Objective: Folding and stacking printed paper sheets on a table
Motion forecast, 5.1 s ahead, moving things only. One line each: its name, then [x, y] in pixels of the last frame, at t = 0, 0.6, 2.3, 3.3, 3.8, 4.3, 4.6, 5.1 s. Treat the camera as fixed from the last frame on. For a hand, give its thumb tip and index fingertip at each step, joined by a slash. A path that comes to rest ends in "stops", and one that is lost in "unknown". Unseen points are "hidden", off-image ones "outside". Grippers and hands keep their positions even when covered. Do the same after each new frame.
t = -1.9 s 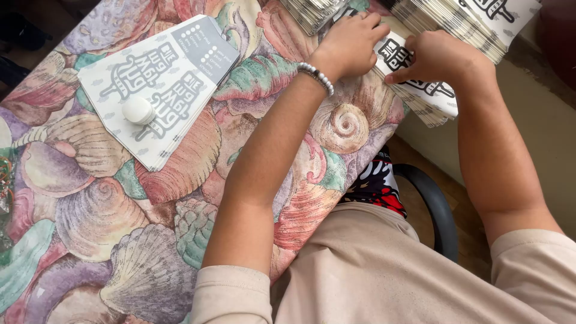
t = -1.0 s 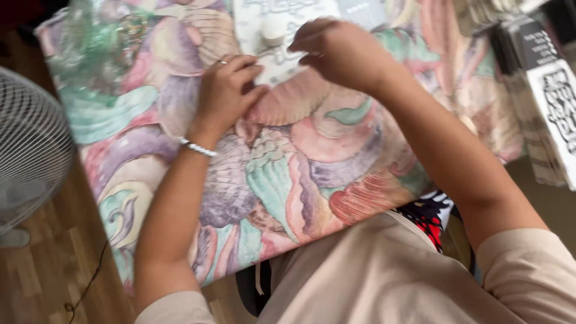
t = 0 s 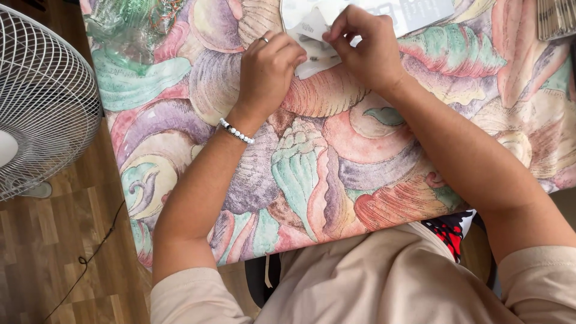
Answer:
white round cap: hidden hidden outside outside [326, 2] [326, 2] hidden hidden
printed shawarma wrapper sheet: [347, 13] [338, 13] outside [342, 29] [351, 59] [342, 74] [341, 62] [334, 44]
left hand: [307, 57]/[303, 55] [307, 57]/[297, 53] outside [282, 82]/[280, 75] [278, 74]/[267, 46] [279, 75]/[272, 34] [278, 72]/[283, 63] [269, 66]/[270, 51]
right hand: [326, 33]/[335, 39] [314, 44]/[323, 43] [334, 6]/outside [417, 3]/outside [438, 24]/[442, 4] [420, 27]/[430, 19] [417, 29]/[420, 14] [408, 34]/[419, 4]

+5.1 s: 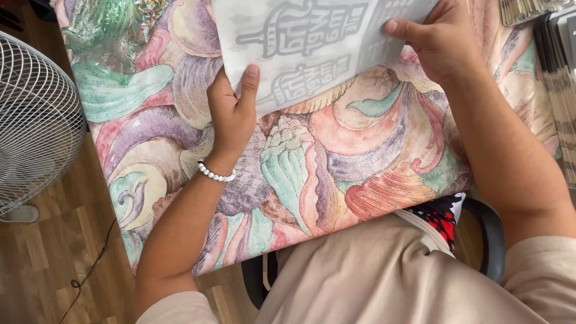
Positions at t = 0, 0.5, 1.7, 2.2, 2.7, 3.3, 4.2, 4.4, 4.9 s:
printed shawarma wrapper sheet: [315, 43] [328, 40] [327, 41] [321, 43] [365, 122] [357, 139] [354, 144] stops
left hand: [253, 67]/[253, 54] [266, 76]/[265, 59] [273, 76]/[274, 67] [276, 78]/[280, 75] [301, 160]/[302, 155] [293, 94]/[300, 91] [288, 94]/[288, 101] [290, 98]/[294, 98] [287, 95]/[286, 107]
right hand: [385, 29]/outside [392, 24]/outside [376, 41]/[394, 1] unknown

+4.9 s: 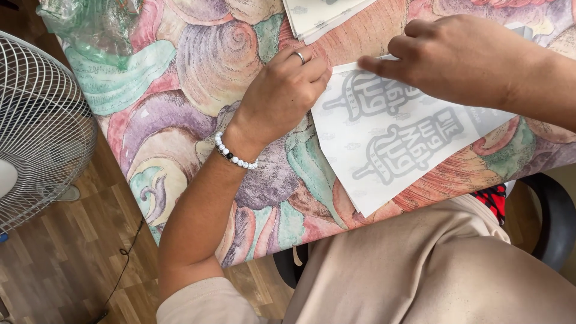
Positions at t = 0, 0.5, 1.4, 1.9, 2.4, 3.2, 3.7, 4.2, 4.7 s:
printed shawarma wrapper sheet: [400, 124] [401, 125] [420, 116] [421, 119] [421, 117] [414, 120] [411, 119] [408, 112] [527, 30]
left hand: [317, 68]/[316, 83] [306, 67]/[302, 73] [344, 102]/[352, 64] [341, 97]/[375, 61] [345, 91]/[379, 58] [353, 87]/[368, 57] [360, 87]/[378, 57] [387, 92]/[384, 48] [454, 36]/outside
right hand: [412, 62]/[363, 63] [409, 56]/[353, 63] [498, 32]/[452, 33] [479, 46]/[415, 49] [495, 43]/[440, 44] [423, 69]/[418, 52] [398, 70]/[397, 71] [520, 40]/[486, 31] outside

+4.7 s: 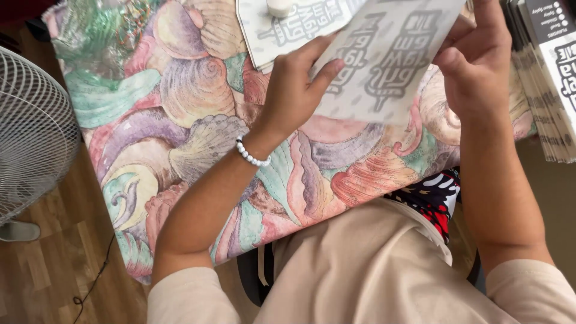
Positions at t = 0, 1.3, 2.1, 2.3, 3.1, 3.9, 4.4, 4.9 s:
printed shawarma wrapper sheet: [387, 59] [347, 95] [371, 98] [376, 96] [369, 97] [367, 100] [369, 100] [361, 98]
left hand: [341, 60]/[345, 31] [286, 89]/[289, 80] [306, 134]/[312, 130] [307, 134]/[309, 130] [301, 131]/[306, 131] [297, 135]/[309, 124] [300, 129]/[306, 128] [297, 131]/[307, 129]

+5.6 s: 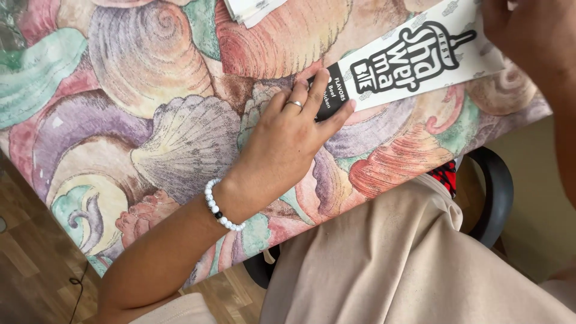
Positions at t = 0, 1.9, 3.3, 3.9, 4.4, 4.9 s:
printed shawarma wrapper sheet: [405, 61] [426, 51] [404, 75] [452, 71] outside outside
left hand: [303, 124]/[348, 103] [316, 120]/[374, 96] [338, 80]/[328, 69] [341, 55]/[341, 57] outside [261, 12]/outside

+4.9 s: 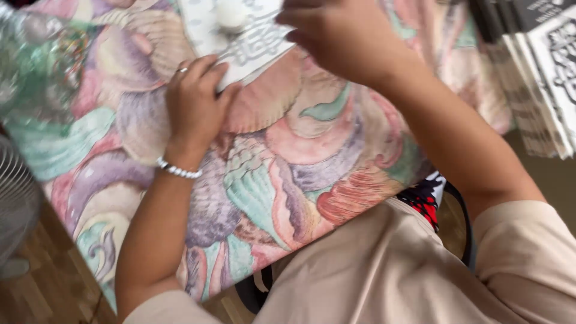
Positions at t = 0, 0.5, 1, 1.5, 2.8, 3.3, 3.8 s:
printed shawarma wrapper sheet: [254, 25] [265, 19] [242, 40] [240, 43] [258, 20] [248, 25] [246, 36]
left hand: [238, 85]/[227, 65] [226, 66]/[214, 62] [222, 64]/[207, 61] [221, 59]/[206, 59] [216, 68]/[196, 32] [210, 47]/[205, 59] [183, 8]/[184, 26]
right hand: [289, 31]/[281, 25] [242, 60]/[248, 57] [257, 35]/[254, 43] [234, 63]/[234, 57] [240, 55]/[221, 29] unknown

